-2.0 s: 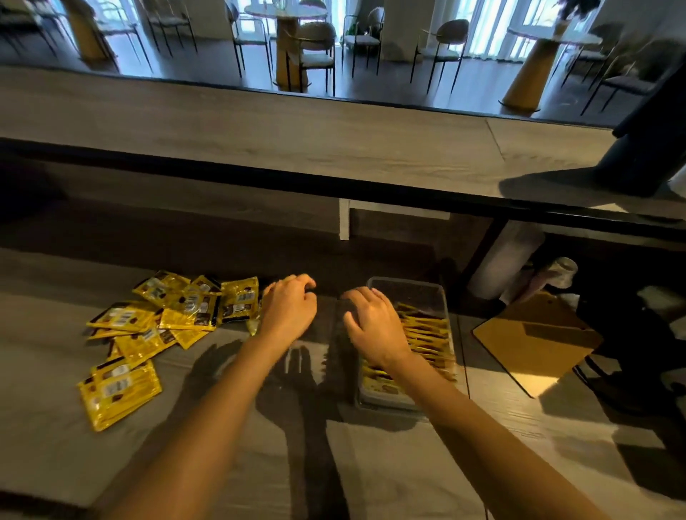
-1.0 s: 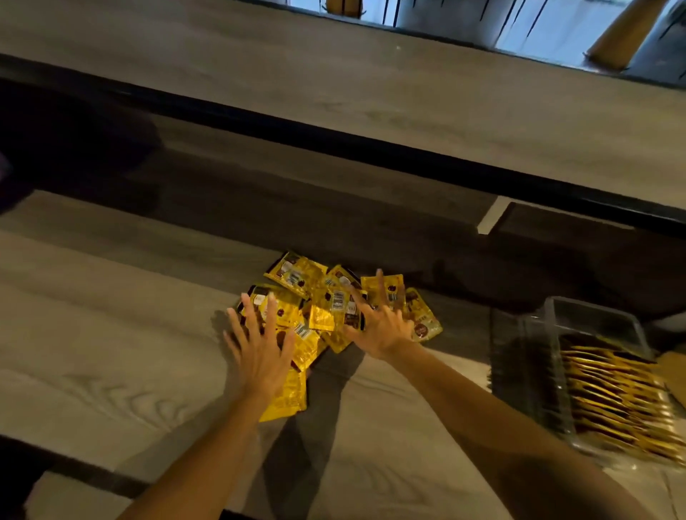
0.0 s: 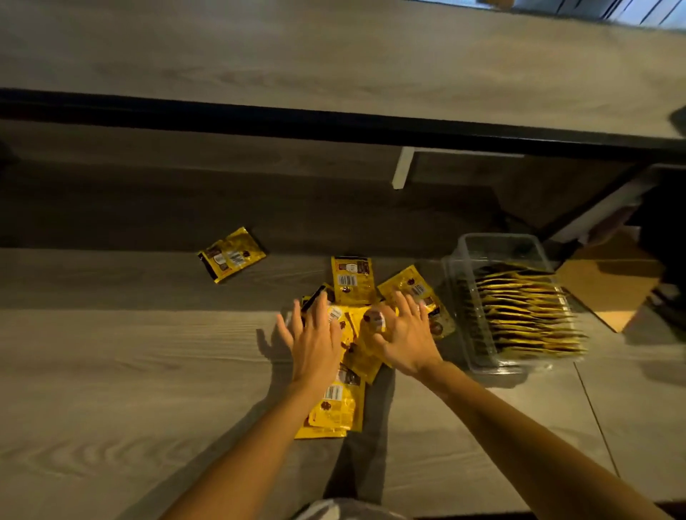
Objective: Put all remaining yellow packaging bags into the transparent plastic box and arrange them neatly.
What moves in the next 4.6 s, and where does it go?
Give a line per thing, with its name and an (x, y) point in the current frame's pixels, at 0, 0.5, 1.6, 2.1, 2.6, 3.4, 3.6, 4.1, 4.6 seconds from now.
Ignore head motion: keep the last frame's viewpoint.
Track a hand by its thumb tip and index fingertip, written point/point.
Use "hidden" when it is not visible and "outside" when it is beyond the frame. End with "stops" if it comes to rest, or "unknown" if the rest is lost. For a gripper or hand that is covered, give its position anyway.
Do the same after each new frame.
yellow sachet: (232, 254) (230, 251) (377, 248) (529, 235) (521, 244) (506, 266) (509, 265) (505, 275) (506, 311)
yellow sachet: (353, 279) (351, 270) (419, 260) (555, 242) (542, 242) (531, 255) (523, 260) (516, 269) (514, 303)
yellow sachet: (317, 429) (331, 401) stops
left hand: (336, 315)/(322, 291) (260, 284)/(242, 256) (371, 248)/(364, 238) (502, 225)/(508, 216) (499, 236)/(505, 228) (489, 266)/(493, 258) (498, 267)/(486, 267) (489, 270)/(478, 284) (490, 309)/(488, 301)
right hand: (368, 331)/(372, 303) (322, 303)/(334, 305) (432, 266)/(433, 263) (579, 236)/(564, 230) (564, 252)/(550, 231) (550, 261)/(533, 246) (539, 263)/(517, 254) (537, 273)/(510, 261) (528, 310)/(512, 304)

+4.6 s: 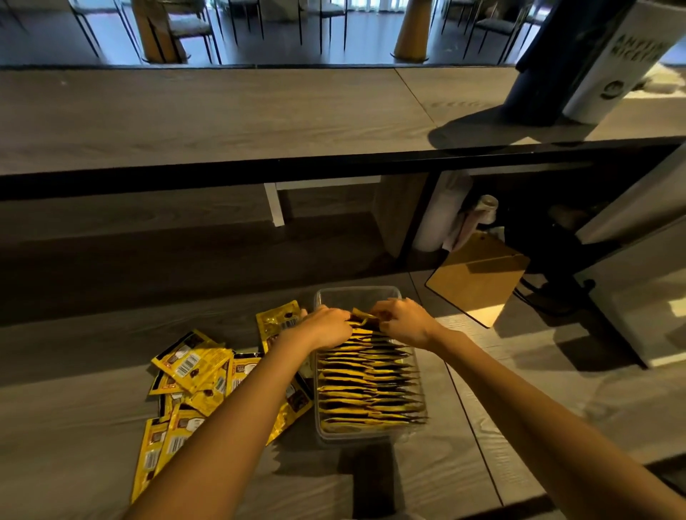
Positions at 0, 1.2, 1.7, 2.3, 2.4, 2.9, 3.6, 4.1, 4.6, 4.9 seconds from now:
yellow sachet: (180, 434) (180, 434) (181, 439) (172, 395) (183, 372) (316, 283) (349, 313) (346, 320) (349, 319) (348, 315)
yellow sachet: (289, 405) (289, 405) (275, 374) (269, 316) (279, 303) (377, 266) (373, 297) (364, 312) (367, 311) (365, 304)
left hand: (343, 326)/(352, 319) (237, 343)/(232, 323) (226, 425)/(173, 412) (155, 380)/(155, 364) (169, 352)/(174, 341) (306, 274)/(313, 265) (348, 306)/(354, 304) (339, 326)/(350, 308) (338, 319)/(351, 315) (340, 317)/(346, 301)
right hand: (379, 320)/(370, 318) (282, 364)/(273, 341) (267, 420)/(263, 374) (274, 319)/(274, 307) (285, 303)/(284, 292) (390, 266)/(384, 257) (381, 300)/(377, 294) (377, 315)/(366, 310) (384, 310)/(371, 311) (377, 307)/(369, 299)

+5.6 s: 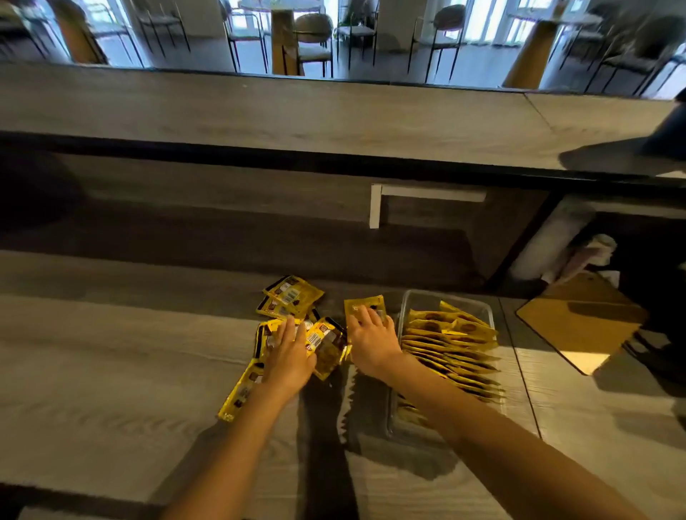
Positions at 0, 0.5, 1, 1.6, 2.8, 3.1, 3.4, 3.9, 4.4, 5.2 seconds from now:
yellow sachet: (325, 345) (320, 335) (318, 288) (429, 260) (449, 293) (441, 309) (439, 306) (433, 307) hidden hidden
yellow sachet: (364, 309) (369, 324) (361, 288) (479, 265) (477, 287) (462, 305) (455, 306) (453, 306) hidden hidden
yellow sachet: (281, 332) (281, 332) (281, 332) (281, 332) (281, 332) (281, 332) (281, 332) (281, 332) (281, 332) (306, 339)
yellow sachet: (367, 355) (367, 355) (367, 355) (367, 355) (367, 355) (367, 355) (367, 355) (367, 355) (367, 355) (335, 371)
left hand: (313, 350)/(300, 317) (314, 355)/(314, 322) (307, 281)/(307, 275) (426, 245)/(427, 248) (447, 285)/(458, 286) (427, 306)/(439, 314) (429, 304)/(433, 311) (420, 306)/(431, 293) (319, 323)/(325, 308) (305, 363)/(294, 328)
right hand: (358, 346)/(351, 310) (363, 351)/(363, 319) (363, 275)/(363, 282) (493, 269)/(501, 265) (491, 291)/(497, 288) (493, 312)/(480, 303) (483, 311)/(463, 298) (476, 307)/(453, 297) (356, 336)/(357, 307) (354, 381)/(334, 344)

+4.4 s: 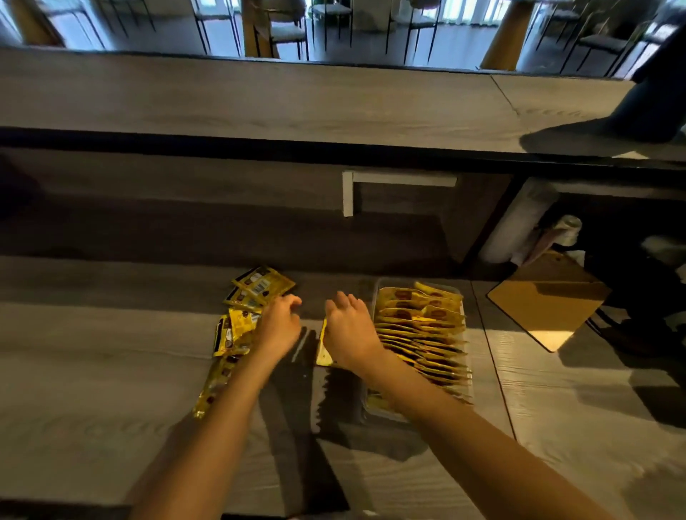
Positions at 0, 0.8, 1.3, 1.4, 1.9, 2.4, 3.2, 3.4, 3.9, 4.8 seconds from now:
yellow sachet: (243, 325) (278, 332) (261, 329) (263, 321) (343, 257) (424, 258) (415, 280) (416, 281) (415, 282) hidden
yellow sachet: (324, 347) (311, 362) (315, 369) (318, 348) (404, 244) (459, 258) (434, 269) (434, 278) (430, 287) hidden
yellow sachet: (215, 384) (215, 384) (215, 384) (215, 384) hidden hidden hidden hidden hidden (234, 393)
left hand: (291, 315)/(297, 300) (279, 355)/(267, 321) (261, 314)/(262, 332) (263, 306)/(266, 318) (339, 262)/(335, 234) (406, 256)/(419, 247) (404, 286)/(407, 264) (401, 280)/(405, 276) (400, 284)/(405, 289) (221, 381)/(216, 348)
right hand: (327, 327)/(328, 297) (328, 371)/(307, 335) (329, 354)/(321, 331) (325, 340)/(320, 319) (416, 237)/(410, 237) (476, 255)/(466, 259) (454, 269)/(444, 267) (460, 285)/(450, 283) (441, 282)/(428, 275) (282, 401)/(254, 373)

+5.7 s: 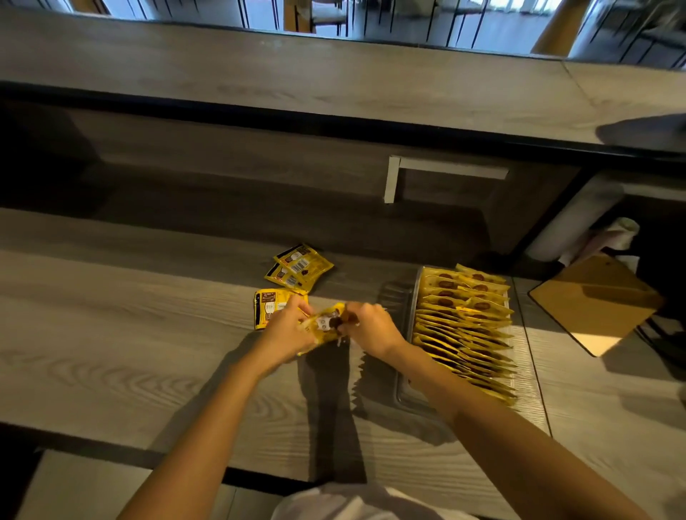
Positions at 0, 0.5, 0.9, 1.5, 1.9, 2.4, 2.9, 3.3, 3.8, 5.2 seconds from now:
yellow sachet: (273, 307) (273, 307) (282, 310) (325, 280) (398, 233) (469, 246) (473, 250) (455, 265) (454, 275) hidden
yellow sachet: (325, 324) (351, 315) (359, 297) (378, 289) (469, 233) (522, 252) (516, 255) (490, 262) (477, 273) hidden
left hand: (316, 334)/(312, 315) (334, 295)/(342, 278) (310, 324)/(291, 293) (312, 271)/(314, 279) (377, 222)/(388, 209) (443, 235)/(460, 233) (451, 236)/(469, 236) (444, 253)/(454, 254) (444, 273)/(460, 261) (305, 293)/(299, 286)
right hand: (341, 329)/(340, 316) (356, 314)/(355, 306) (371, 299)/(368, 285) (392, 262)/(382, 267) (488, 229)/(483, 222) (543, 258)/(531, 251) (537, 255)/(525, 249) (508, 263)/(495, 261) (491, 268)/(479, 264) (341, 288)/(324, 251)

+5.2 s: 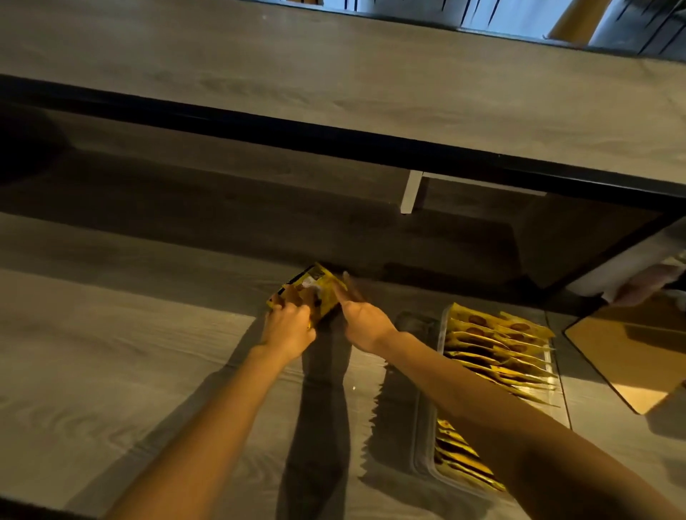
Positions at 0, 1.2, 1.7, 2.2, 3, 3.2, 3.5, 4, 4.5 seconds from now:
yellow sachet: (320, 285) (550, 286) (578, 309) (538, 312) (520, 318) (516, 316) (512, 322) (552, 351) (552, 351)
yellow sachet: (289, 299) (480, 283) (515, 301) (486, 308) (500, 320) (499, 321) (499, 328) (499, 342) (499, 342)
left hand: (310, 325)/(302, 313) (454, 275)/(478, 273) (496, 286)/(515, 284) (462, 303)/(477, 295) (486, 312)/(491, 287) (491, 329)/(491, 297) (489, 333)/(490, 300) (513, 505)/(480, 445) (453, 488)/(468, 470)
right hand: (351, 322)/(333, 276) (561, 306)/(559, 281) (589, 319)/(575, 305) (547, 316)/(532, 299) (530, 321)/(517, 300) (531, 317)/(515, 302) (527, 323)/(512, 314) (559, 498)/(547, 457) (535, 508)/(541, 481)

